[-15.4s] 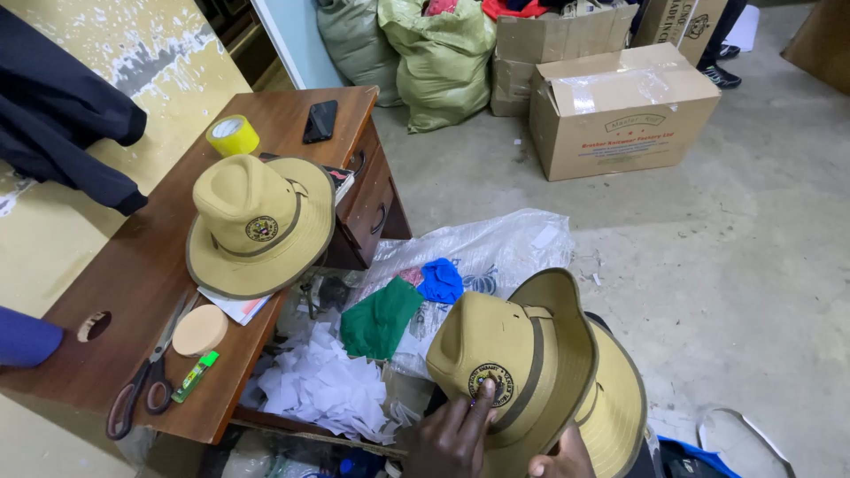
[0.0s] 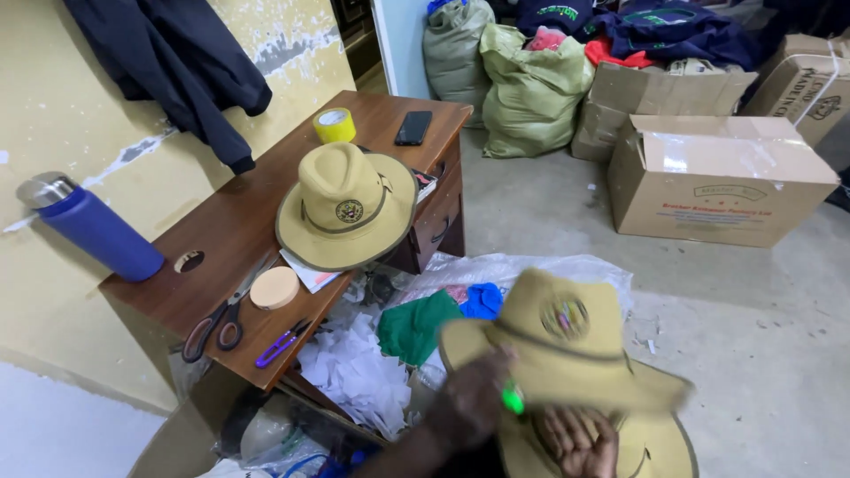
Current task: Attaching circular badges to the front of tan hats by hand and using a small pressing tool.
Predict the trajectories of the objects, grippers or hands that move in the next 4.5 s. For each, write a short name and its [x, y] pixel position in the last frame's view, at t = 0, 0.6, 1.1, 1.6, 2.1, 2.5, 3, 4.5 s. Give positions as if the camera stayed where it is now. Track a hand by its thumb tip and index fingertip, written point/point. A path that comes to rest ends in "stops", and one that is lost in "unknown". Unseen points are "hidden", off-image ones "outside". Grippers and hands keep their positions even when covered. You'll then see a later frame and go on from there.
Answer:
tan hat with round badge: [563, 345] [338, 169] [340, 191] stops
tan hat with round badge: [635, 449] [635, 449] [635, 449] [635, 449] [620, 393] [629, 370] [634, 341] [601, 373]
green lighter: [511, 400] [351, 217] [312, 256] [278, 296] stops
small purple thread snips: [282, 344] [282, 344] [282, 344] [317, 342] [350, 339] [417, 365] [549, 417] [563, 418]
left hand: [506, 387]/[510, 365] [334, 222]/[343, 209] [328, 267]/[315, 239] [292, 304]/[264, 284] [325, 360]/[330, 341] outside/[542, 447] [553, 428]/[547, 418] [544, 448]/[548, 415]
right hand: [589, 423]/[580, 413] [574, 458]/[552, 444] unknown

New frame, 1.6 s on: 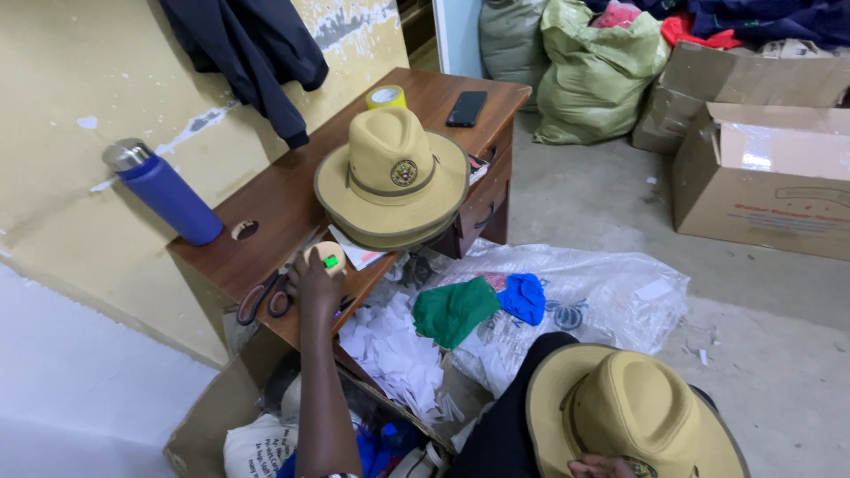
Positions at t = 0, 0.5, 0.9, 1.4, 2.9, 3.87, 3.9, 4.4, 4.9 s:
tan hat with round badge: [635, 417] [698, 407] [726, 385] [747, 355] [689, 381] [684, 375] [682, 376] [691, 377] [680, 381]
small purple thread snips: [362, 314] [397, 313] [463, 347] [604, 418] [621, 422] [612, 420] [612, 420] [604, 423] [605, 419]
left hand: [340, 272]/[315, 250] [368, 330]/[373, 312] [570, 476]/[579, 446] [595, 429]/[590, 418] [584, 448]/[593, 415] [584, 447]/[591, 416] [586, 448]/[592, 416] [585, 442]/[591, 417] [580, 439]/[584, 413]
right hand: [587, 472]/[584, 459] outside outside [705, 476]/[703, 457] outside/[645, 450] outside/[646, 439] outside/[647, 440] outside/[644, 436] outside/[634, 442]

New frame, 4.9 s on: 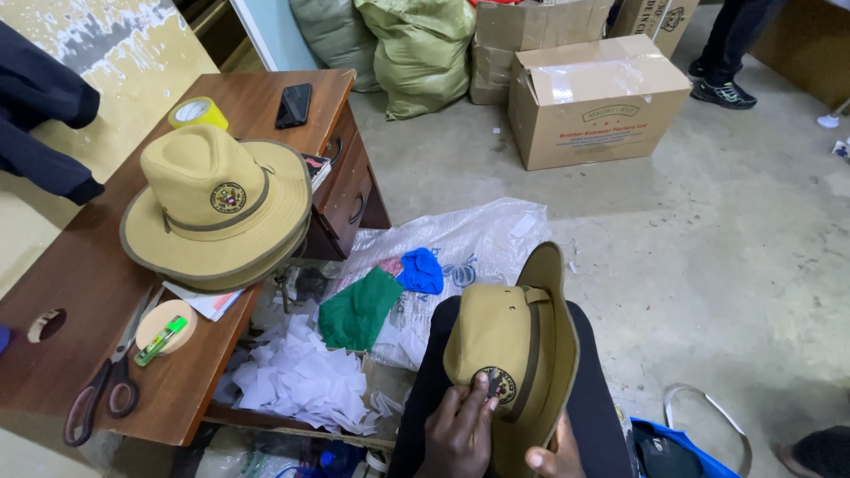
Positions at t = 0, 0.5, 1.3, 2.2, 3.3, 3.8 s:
tan hat with round badge: [513, 357] [515, 358] [537, 368] [543, 371] stops
small purple thread snips: [489, 392] [489, 394] [486, 410] [513, 404] stops
left hand: [490, 401]/[485, 377] [491, 404]/[486, 378] [497, 411]/[487, 380] [518, 420]/[509, 390] stops
right hand: [527, 456]/[536, 376] [534, 459]/[536, 380] [559, 442]/[563, 390] [561, 455]/[559, 393] [560, 461]/[565, 403] [555, 460]/[565, 400]

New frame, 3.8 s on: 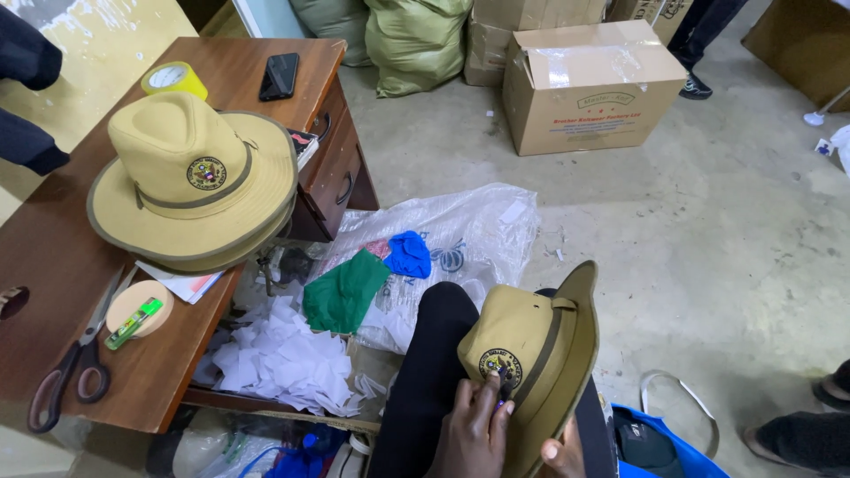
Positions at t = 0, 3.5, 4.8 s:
tan hat with round badge: [531, 361] [532, 359] [515, 356]
small purple thread snips: [501, 394] [495, 386] [479, 377]
left hand: [507, 408]/[501, 379] [496, 394]/[491, 362] [473, 389]/[480, 355]
right hand: [541, 447]/[553, 387] [555, 461]/[538, 390] [544, 403]/[557, 362]

